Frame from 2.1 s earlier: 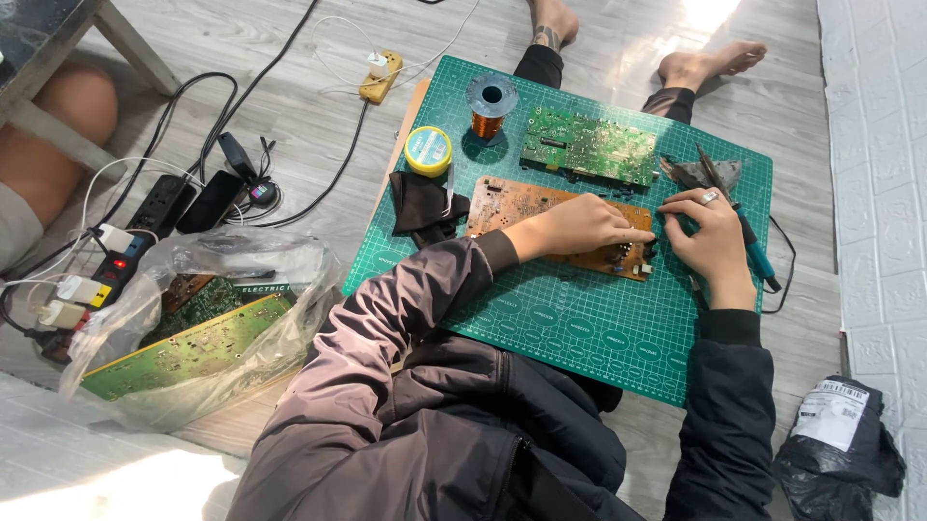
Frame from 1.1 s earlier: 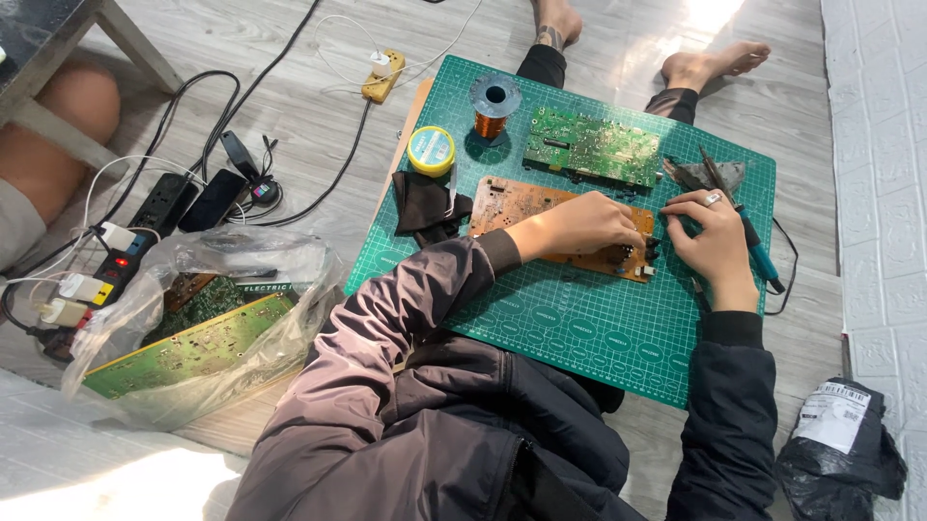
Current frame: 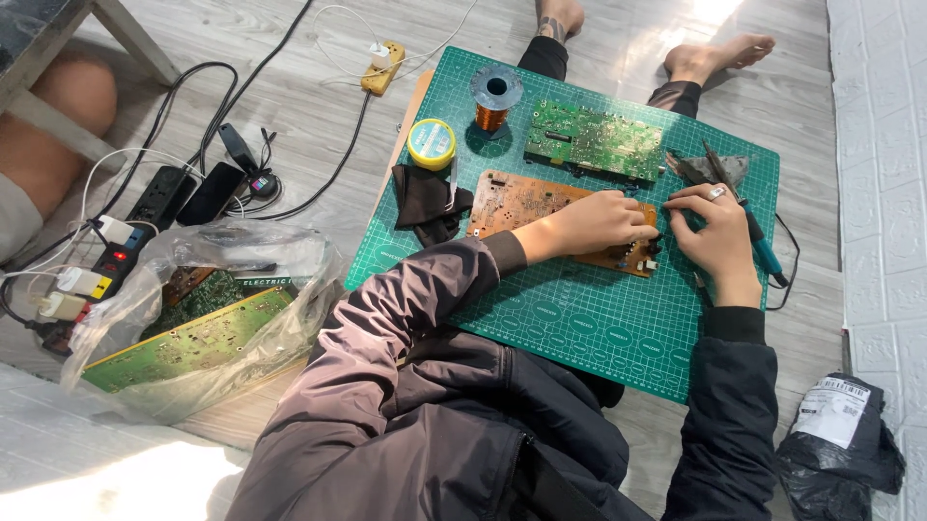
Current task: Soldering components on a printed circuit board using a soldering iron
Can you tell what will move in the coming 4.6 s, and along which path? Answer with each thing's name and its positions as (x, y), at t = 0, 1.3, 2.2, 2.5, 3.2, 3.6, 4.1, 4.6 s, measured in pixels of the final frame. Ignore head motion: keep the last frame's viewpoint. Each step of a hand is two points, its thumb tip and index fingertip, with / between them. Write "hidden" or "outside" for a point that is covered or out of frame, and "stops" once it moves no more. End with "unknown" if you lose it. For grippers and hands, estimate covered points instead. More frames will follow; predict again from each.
left hand: (644, 229)/(649, 231) (611, 209)/(617, 203) (594, 228)/(596, 219) stops
right hand: (676, 211)/(667, 210) (680, 211)/(678, 214) (631, 234)/(642, 237) (637, 231)/(643, 234) (630, 231)/(638, 236) (630, 232)/(641, 236) (633, 239)/(637, 238) (637, 230)/(647, 236)

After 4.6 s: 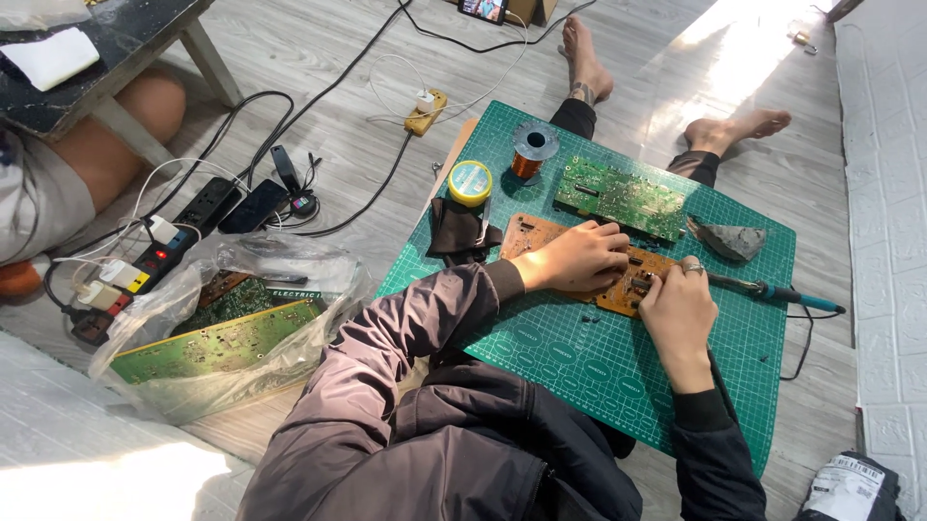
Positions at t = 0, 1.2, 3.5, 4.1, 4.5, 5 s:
orange circuit board: (587, 268) (585, 267) (570, 251) stops
left hand: (617, 274)/(616, 266) (614, 269)/(614, 261) (411, 385)/(416, 338) (405, 383)/(413, 339) (414, 340)/(409, 339) (413, 399)/(392, 400)

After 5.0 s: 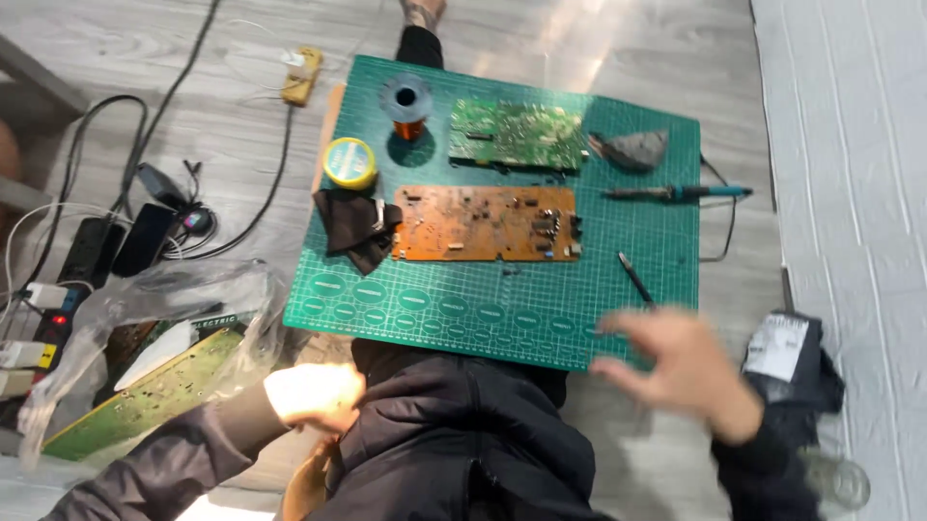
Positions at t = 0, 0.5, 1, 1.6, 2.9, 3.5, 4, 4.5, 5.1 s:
orange circuit board: (485, 223) (488, 236) stops
left hand: (362, 409)/(342, 413) (543, 236)/(553, 231) (549, 236)/(556, 233) (560, 238)/(564, 241) (563, 238)/(558, 243) (548, 244)/(550, 246) (565, 239)/(570, 242) (561, 231)/(571, 237) (538, 243)/(568, 243)
right hand: (592, 360)/(599, 329) (594, 204)/(588, 203) (580, 210)/(574, 207) (578, 213)/(570, 211) (576, 214)/(568, 212) stops

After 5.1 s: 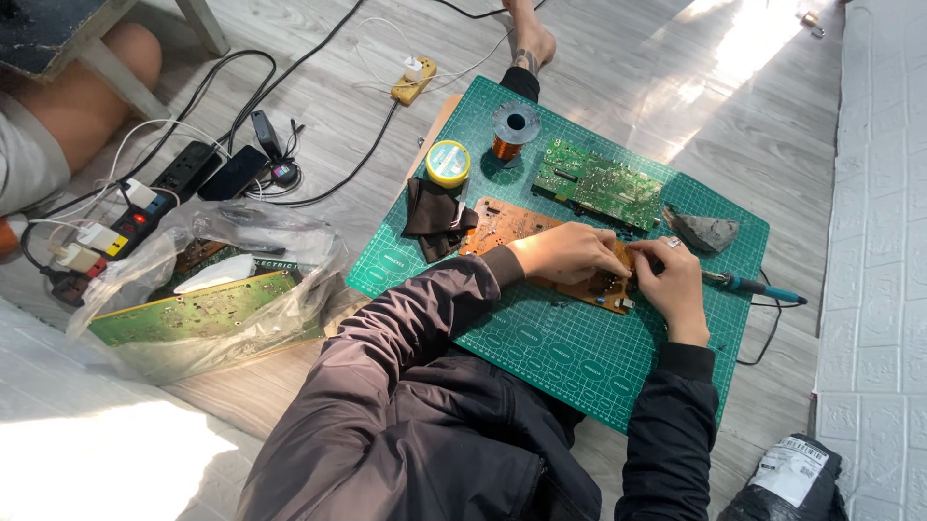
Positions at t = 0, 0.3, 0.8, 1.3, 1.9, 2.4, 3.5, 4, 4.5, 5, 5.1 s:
left hand: (592, 266)/(622, 273) (594, 266)/(625, 275) (598, 269)/(622, 275) (605, 276)/(619, 277) (624, 272)/(631, 279) (627, 272)/(620, 270) (614, 261)/(635, 260) (620, 255)/(630, 257) (629, 264)/(637, 265) (619, 260)/(638, 259) (620, 262)/(638, 261)

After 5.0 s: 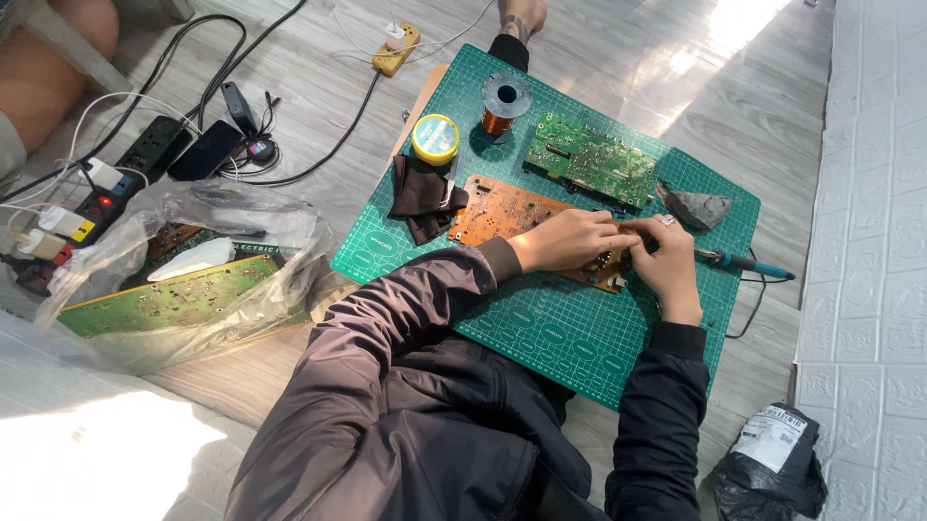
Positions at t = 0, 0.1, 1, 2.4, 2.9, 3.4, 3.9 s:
left hand: (613, 242)/(632, 241) (614, 244)/(632, 243) (612, 241)/(634, 236) (606, 241)/(612, 242) (600, 243)/(595, 247) (591, 254)/(588, 252) (607, 240)/(605, 243)

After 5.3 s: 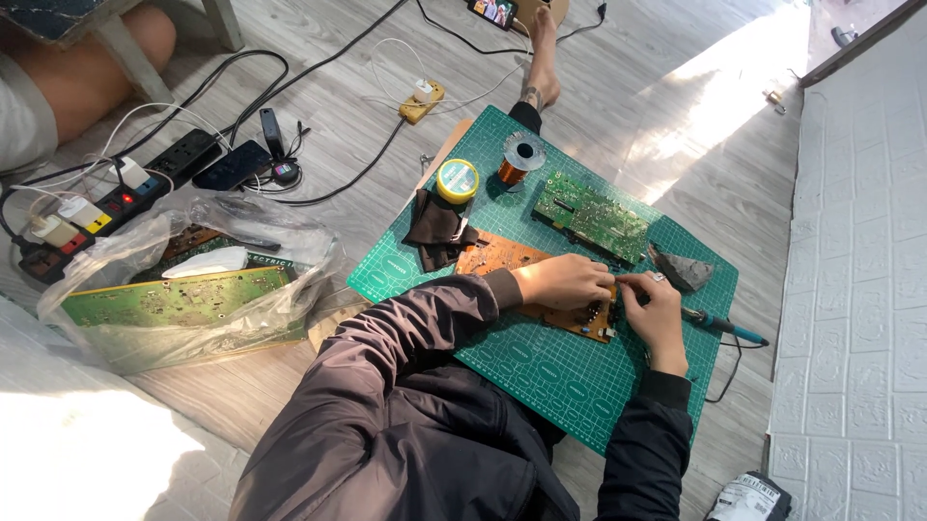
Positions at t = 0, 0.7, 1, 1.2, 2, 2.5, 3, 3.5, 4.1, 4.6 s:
left hand: (591, 293)/(603, 296) (589, 293)/(586, 294) (582, 296)/(579, 298) (588, 293)/(587, 294) (596, 288)/(600, 293) (592, 290)/(608, 295) (588, 295)/(596, 294) (587, 295)/(591, 294) (589, 296)/(600, 298) (586, 292)/(599, 293)

